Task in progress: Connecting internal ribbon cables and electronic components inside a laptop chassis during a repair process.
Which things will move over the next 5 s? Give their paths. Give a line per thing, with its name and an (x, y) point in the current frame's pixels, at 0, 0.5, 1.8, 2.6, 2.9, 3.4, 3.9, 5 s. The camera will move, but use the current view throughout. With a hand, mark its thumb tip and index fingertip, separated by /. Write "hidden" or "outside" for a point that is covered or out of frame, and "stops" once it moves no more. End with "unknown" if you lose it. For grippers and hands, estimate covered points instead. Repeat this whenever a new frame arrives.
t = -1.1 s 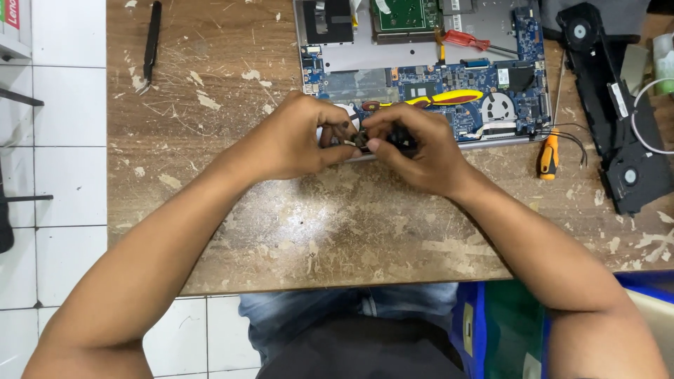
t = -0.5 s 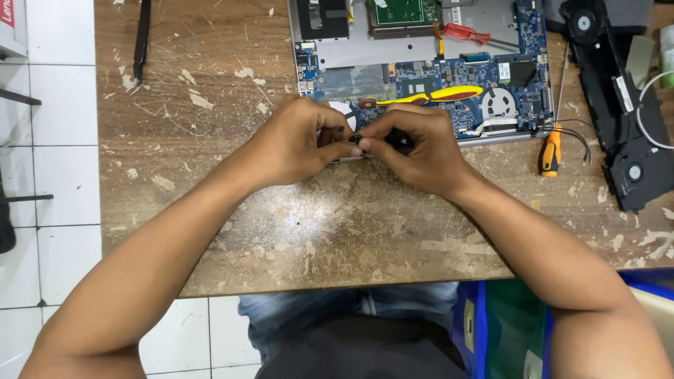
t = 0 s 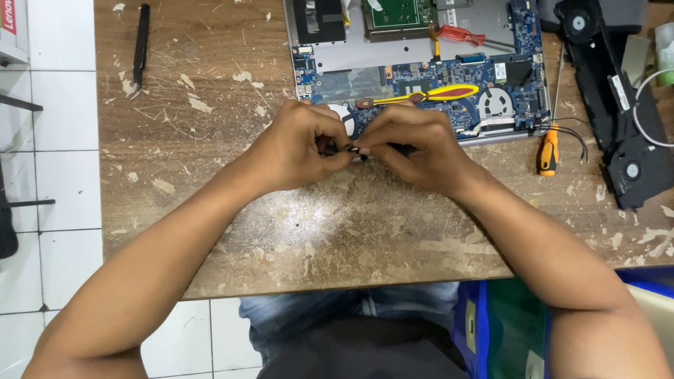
left hand: (351, 159)/(347, 161) (349, 161)/(344, 161) (349, 147)/(338, 119) (349, 146)/(339, 111) (353, 147)/(336, 114) stops

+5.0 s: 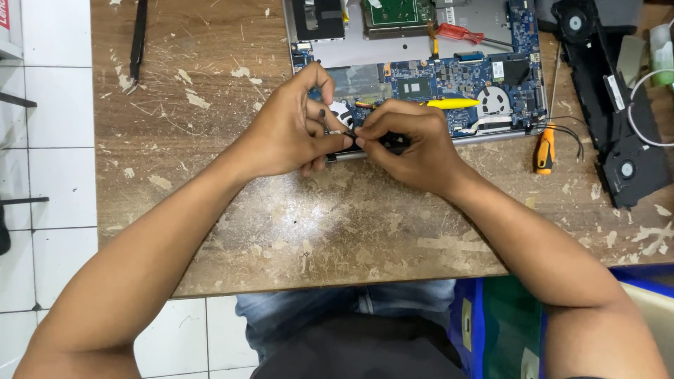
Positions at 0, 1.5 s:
right hand: (356, 142)/(358, 139) (389, 113)/(392, 104)

